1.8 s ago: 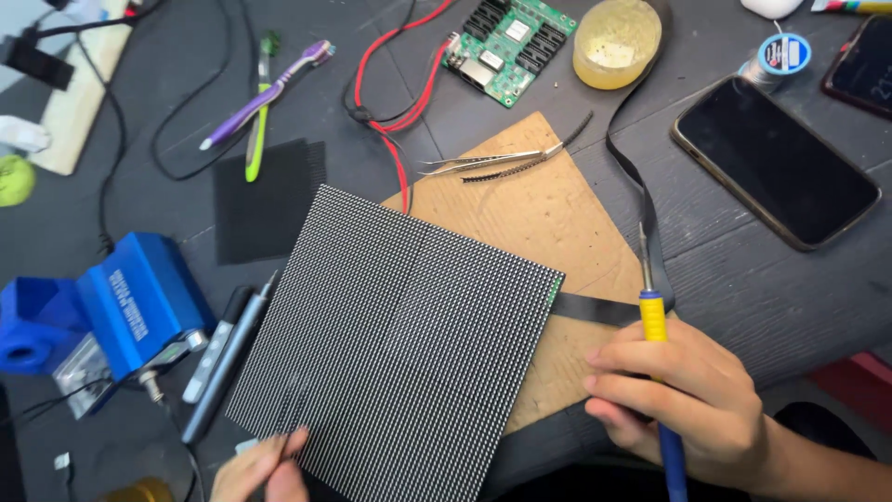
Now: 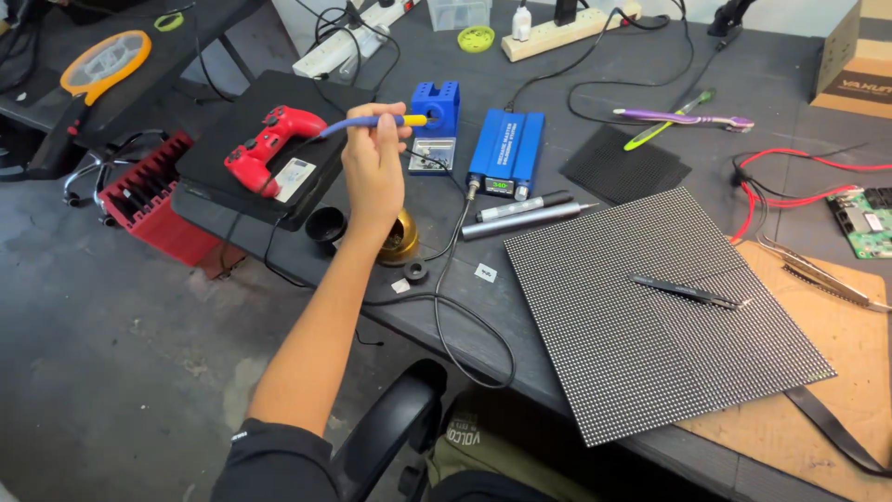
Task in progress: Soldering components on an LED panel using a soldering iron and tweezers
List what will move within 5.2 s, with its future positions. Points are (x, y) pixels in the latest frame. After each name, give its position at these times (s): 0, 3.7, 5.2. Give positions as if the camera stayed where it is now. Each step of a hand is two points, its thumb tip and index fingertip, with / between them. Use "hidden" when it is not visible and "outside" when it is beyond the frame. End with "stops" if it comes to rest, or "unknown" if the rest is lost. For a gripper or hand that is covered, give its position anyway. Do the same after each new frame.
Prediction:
yellow and blue soldering iron: (410, 120) (428, 126) (428, 126)
small black roll: (415, 272) (557, 301) (791, 469)
left hand: (383, 120)/(394, 114) (549, 318)/(546, 275) (786, 450)/(787, 450)
right hand: outside outside (760, 484)/(810, 479)

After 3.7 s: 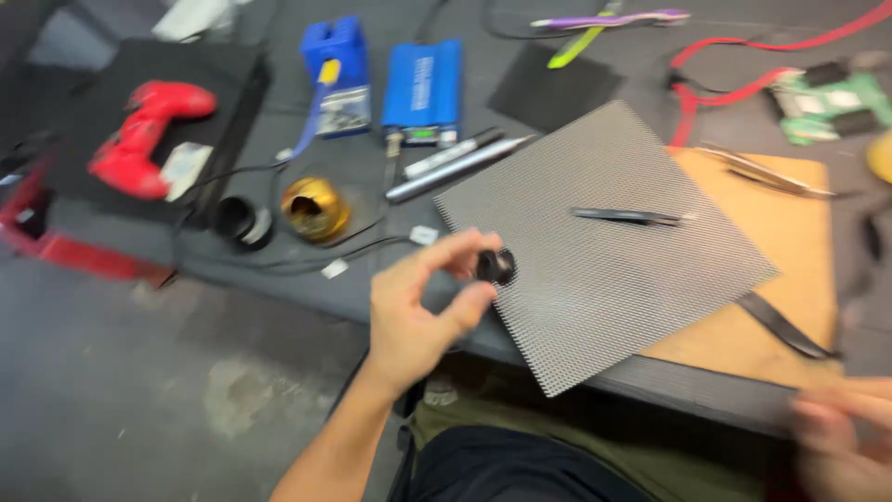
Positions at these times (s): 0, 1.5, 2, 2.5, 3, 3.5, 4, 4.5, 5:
square LED panel: (599, 244) (599, 244) (599, 244) (599, 244) (599, 244) (599, 244) (607, 241) (600, 234) (617, 238)
small black roll: (495, 265) (753, 393) (766, 432) (766, 436) (771, 417) (762, 404) (763, 380) (852, 383) (787, 367)
left hand: (489, 286)/(478, 239) (747, 382)/(747, 380) (772, 438)/(766, 430) (764, 442)/(768, 446) (751, 416)/(750, 412) (747, 424)/(745, 434) (665, 391)/(643, 350) (592, 368)/(609, 343) (710, 410)/(702, 363)
right hand: (809, 409)/(807, 395) (724, 411)/(772, 400) (731, 435)/(766, 418) (720, 432)/(767, 427) (713, 402)/(769, 405) (717, 377)/(774, 393) (722, 372)/(766, 362) (792, 369)/(855, 368) (798, 368)/(800, 361)

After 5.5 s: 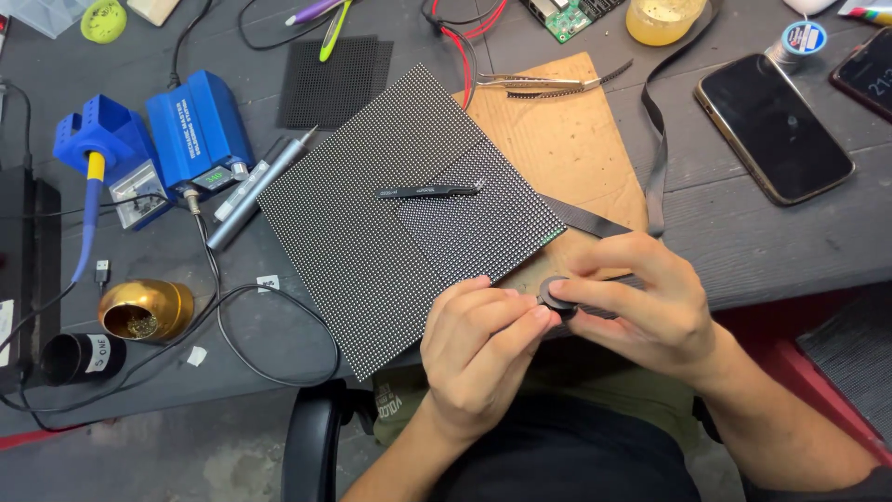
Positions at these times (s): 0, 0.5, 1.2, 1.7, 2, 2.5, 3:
small black roll: (559, 296) (562, 304) (558, 311) (551, 316) (560, 313) (561, 306) (550, 303)
left hand: (546, 313)/(544, 313) (553, 330)/(542, 325) (535, 329)/(519, 327) (544, 333)/(536, 324) (557, 319)/(542, 329) (540, 333)/(521, 357) (501, 383)/(468, 409)
right hand: (558, 301)/(559, 282) (548, 342)/(570, 317) (557, 343)/(556, 317) (573, 344)/(578, 319) (591, 342)/(598, 317) (561, 332)/(563, 310) (546, 323)/(541, 305)

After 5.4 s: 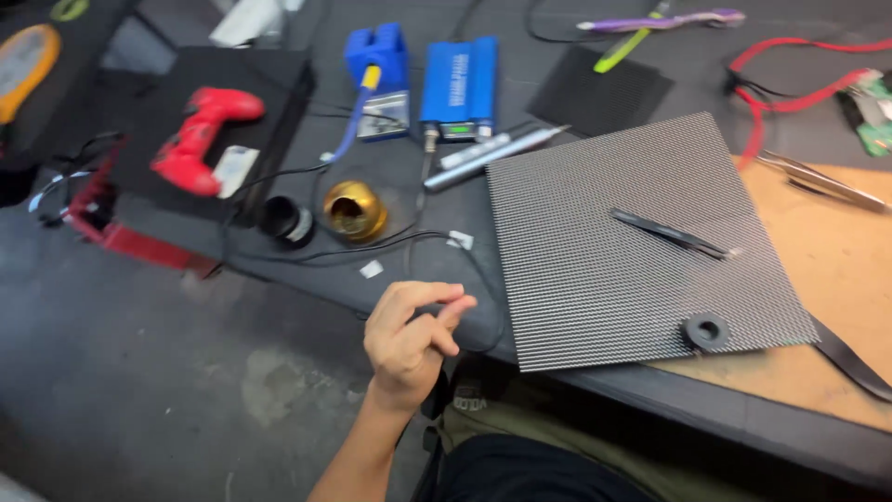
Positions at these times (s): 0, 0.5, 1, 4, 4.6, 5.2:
yellow and blue soldering iron: (371, 78) (371, 78) hidden (516, 206) (677, 325) (680, 335)
blue solder wire spool: outside outside outside outside (821, 446) (755, 446)
left hand: (471, 301)/(448, 344) (387, 132)/(423, 121) (370, 76)/(388, 71) (481, 232)/(509, 239) (747, 428)/(742, 402) (722, 407)/(732, 409)

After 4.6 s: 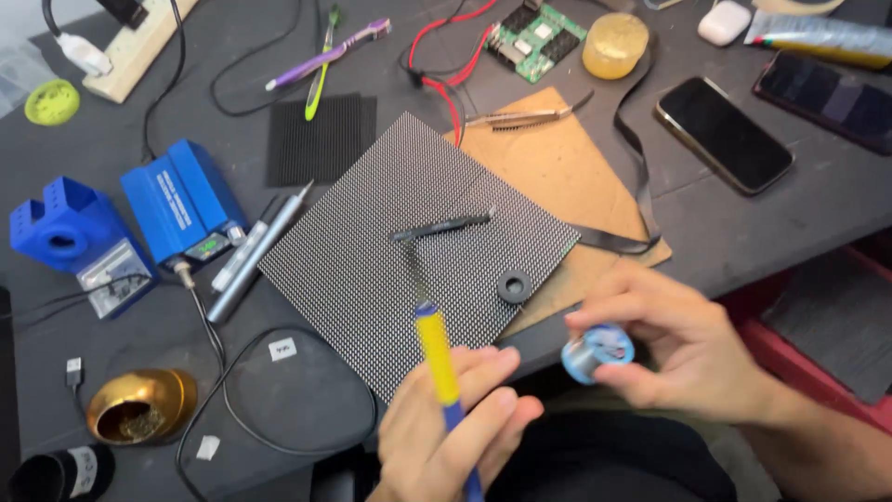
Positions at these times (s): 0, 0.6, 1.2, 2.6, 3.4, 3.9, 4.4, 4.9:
yellow and blue soldering iron: (438, 357) (458, 348) (400, 326) (447, 313) (448, 314) (452, 313) stops
blue solder wire spool: (599, 353) (560, 388) (573, 307) (551, 299) stops
left hand: (529, 409)/(507, 399) (519, 386)/(516, 395) (406, 413)/(411, 372) (405, 333)/(419, 330) (414, 329)/(423, 329) (420, 331)/(428, 327) (423, 328)/(432, 329) (425, 332)/(434, 332)
right hand: (593, 372)/(573, 324) (562, 421)/(551, 375) (560, 332)/(573, 304) (555, 323)/(550, 302) stops

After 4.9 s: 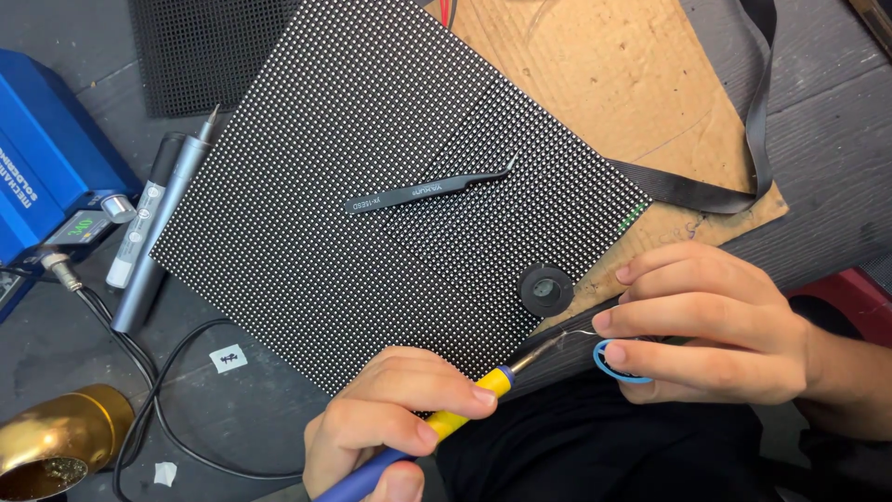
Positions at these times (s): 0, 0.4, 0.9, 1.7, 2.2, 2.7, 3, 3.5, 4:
yellow and blue soldering iron: (467, 403) (469, 405) (469, 408) (471, 419) (447, 496) outside outside (425, 479) (456, 429)
black curved tweezers: (429, 190) (429, 190) (429, 190) (429, 190) (429, 190) (420, 193) (423, 188) (881, 277) (769, 375)
blue solder wire spool: (624, 360) (626, 362) (628, 364) (689, 324) (710, 49) (687, 39) stops
left hand: (407, 464)/(424, 443) (407, 466)/(424, 445) (407, 474)/(427, 449) (413, 473)/(427, 454) outside outside outside outside/(397, 498) (398, 490)/(416, 460)
right hand: (623, 382)/(611, 346) (620, 377)/(613, 346) (624, 385)/(617, 349) (664, 355)/(698, 304) (691, 93)/(704, 24) (438, 271)/(419, 202) (411, 235)/(422, 214) unknown

